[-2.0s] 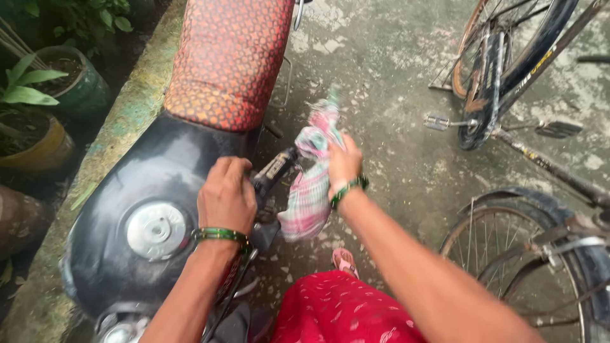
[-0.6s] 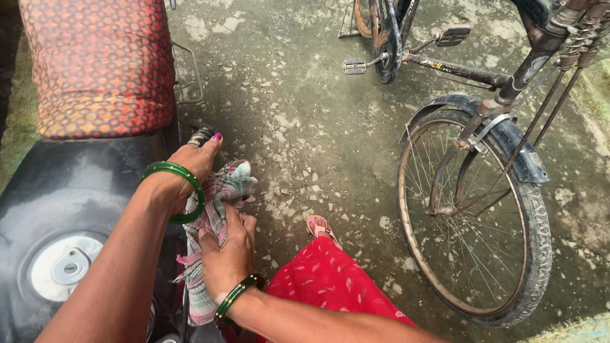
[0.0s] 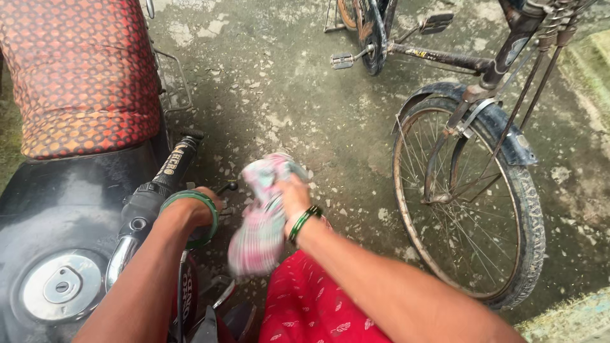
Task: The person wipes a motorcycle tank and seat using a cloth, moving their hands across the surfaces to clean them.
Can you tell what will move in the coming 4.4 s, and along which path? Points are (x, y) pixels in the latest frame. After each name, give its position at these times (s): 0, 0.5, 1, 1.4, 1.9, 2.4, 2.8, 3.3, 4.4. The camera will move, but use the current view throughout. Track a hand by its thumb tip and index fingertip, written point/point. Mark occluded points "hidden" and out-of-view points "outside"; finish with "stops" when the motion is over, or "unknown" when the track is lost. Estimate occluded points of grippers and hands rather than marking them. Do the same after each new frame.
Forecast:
pink, white and green plaid cloth: (264, 212) (209, 240) (213, 224) (215, 213) (207, 237) (213, 223) (222, 209) (215, 239) outside
left hand: (220, 206)/(212, 207) (199, 147)/(213, 194) (197, 147)/(228, 183) (194, 150)/(236, 193) (174, 147)/(197, 181) (185, 146)/(227, 182) (186, 148)/(210, 187) (185, 152)/(223, 192) outside
right hand: (275, 186)/(274, 171) (201, 253)/(212, 217) (212, 224)/(219, 195) (217, 196)/(225, 178) (207, 237)/(214, 209) (213, 223)/(220, 196) (221, 197)/(226, 182) (213, 236)/(224, 207) outside

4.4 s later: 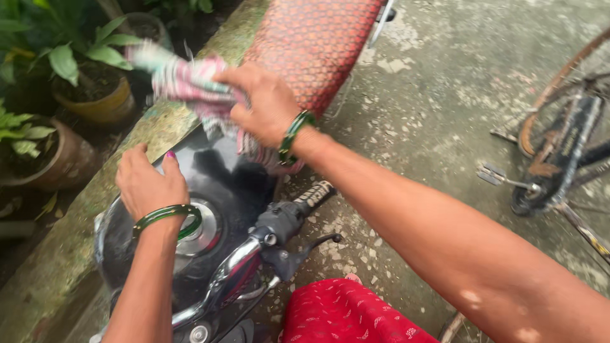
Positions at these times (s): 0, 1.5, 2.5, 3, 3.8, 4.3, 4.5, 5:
pink, white and green plaid cloth: (210, 95) (173, 179) (181, 175) (202, 171) (194, 168) (220, 150) (224, 153) (179, 177)
left hand: (173, 155)/(148, 145) (124, 186)/(109, 196) (122, 179)/(74, 197) (111, 189)/(74, 199) (106, 189)/(67, 207) (103, 190)/(64, 207) (104, 188)/(69, 204) (109, 188)/(71, 203)
right hand: (240, 108)/(224, 79) (168, 203)/(137, 187) (162, 191)/(137, 177) (153, 154)/(144, 148) (136, 170)/(136, 162) (172, 129)/(172, 118) (185, 128)/(188, 113) (120, 178)/(120, 166)

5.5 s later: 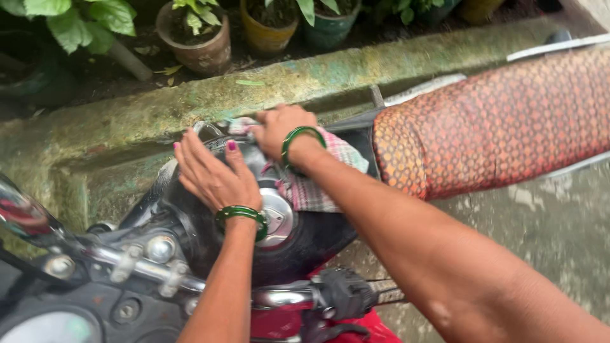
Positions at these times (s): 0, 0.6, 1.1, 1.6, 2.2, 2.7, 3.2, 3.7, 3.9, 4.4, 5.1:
pink, white and green plaid cloth: (307, 164) (284, 193) (259, 173) (268, 192) (275, 199) (265, 194) (297, 214) (282, 213) (295, 210) (293, 222) (275, 203)
left hand: (234, 137)/(190, 125) (178, 183)/(169, 192) (165, 189)/(177, 188) (175, 190)/(162, 184) (182, 206)/(156, 186) (176, 206)/(159, 188) (175, 201)/(162, 188) (170, 201)/(165, 190) (168, 199)/(161, 190) (195, 197)/(187, 189) (198, 195)/(182, 177)
right hand: (255, 128)/(262, 115) (292, 213)/(257, 208) (194, 201)/(179, 189) (234, 253)/(216, 250) (234, 248)/(215, 238) (243, 254)/(230, 255) (298, 265)/(265, 261) (260, 265)/(239, 274) (282, 260)/(256, 254) (306, 252)/(273, 266) (259, 220)/(227, 216)

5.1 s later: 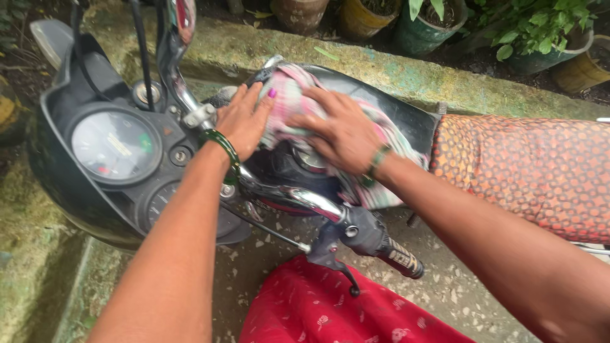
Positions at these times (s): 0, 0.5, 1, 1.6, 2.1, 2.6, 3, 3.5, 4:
pink, white and green plaid cloth: (334, 131) (320, 114) (321, 124) (323, 110) (357, 119) (342, 108) (366, 116) (331, 103) (358, 108)
left hand: (268, 99)/(258, 82) (273, 95)/(253, 78) (274, 99)/(254, 76) (290, 87)/(256, 78) (285, 91)/(251, 111) (266, 89)/(246, 110) (279, 89)/(255, 100) (304, 88)/(260, 95) (305, 83)/(261, 81)
right hand: (312, 141)/(289, 122) (272, 101)/(264, 85) (305, 127)/(295, 102) (286, 90)/(275, 74) (329, 106)/(316, 84) (302, 83)/(291, 65) (337, 112)/(321, 89) (295, 76)/(280, 50) (327, 80)/(314, 59)

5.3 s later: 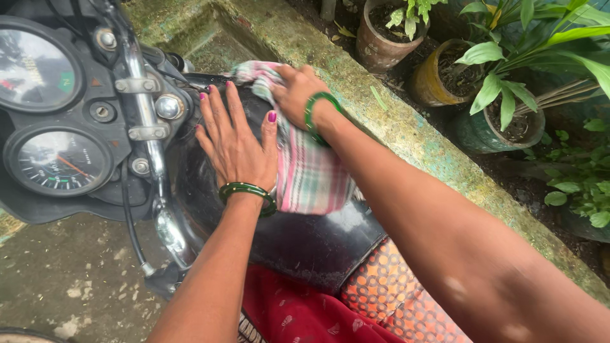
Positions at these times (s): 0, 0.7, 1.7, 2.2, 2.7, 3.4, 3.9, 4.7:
pink, white and green plaid cloth: (303, 141) (294, 130) (289, 113) (286, 120) (291, 120) (290, 106) (317, 140) (303, 134)
left hand: (273, 115)/(226, 82) (257, 106)/(204, 87) (253, 109)/(198, 94) (253, 117)/(196, 109) (247, 116)/(190, 109) (256, 117)/(195, 104) (265, 119)/(212, 99) (268, 119)/(201, 99)
right hand: (275, 88)/(281, 69) (242, 95)/(231, 76) (241, 102)/(234, 98) (230, 118)/(217, 104) (240, 107)/(227, 92) (232, 89)/(227, 74) (279, 94)/(279, 71) (254, 120)/(238, 103)

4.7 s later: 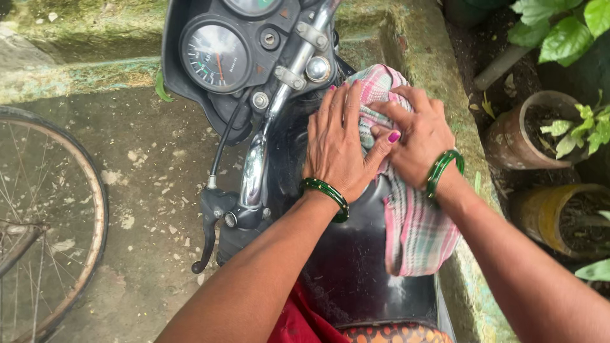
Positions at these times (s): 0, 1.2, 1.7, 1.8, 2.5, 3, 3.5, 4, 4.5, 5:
pink, white and green plaid cloth: (410, 171) (424, 165) (413, 212) (409, 216) (404, 208) (390, 288) (378, 290) (372, 257) (373, 285) (361, 246)
left hand: (393, 137)/(352, 82) (404, 157)/(378, 99) (401, 150)/(370, 85) (403, 151)/(374, 84) (344, 187)/(351, 141) (377, 197)/(346, 143) (368, 214)/(350, 160) (370, 220)/(361, 167) (364, 227)/(348, 185) (334, 229)/(339, 201)
right hand: (377, 129)/(374, 107) (424, 103)/(423, 94) (405, 179)/(419, 148) (389, 177)/(398, 153) (377, 169)/(387, 142) (319, 253)/(312, 226) (312, 284)/(290, 252) (285, 251)/(285, 234) (309, 316)/(295, 290) (298, 283)/(280, 265)

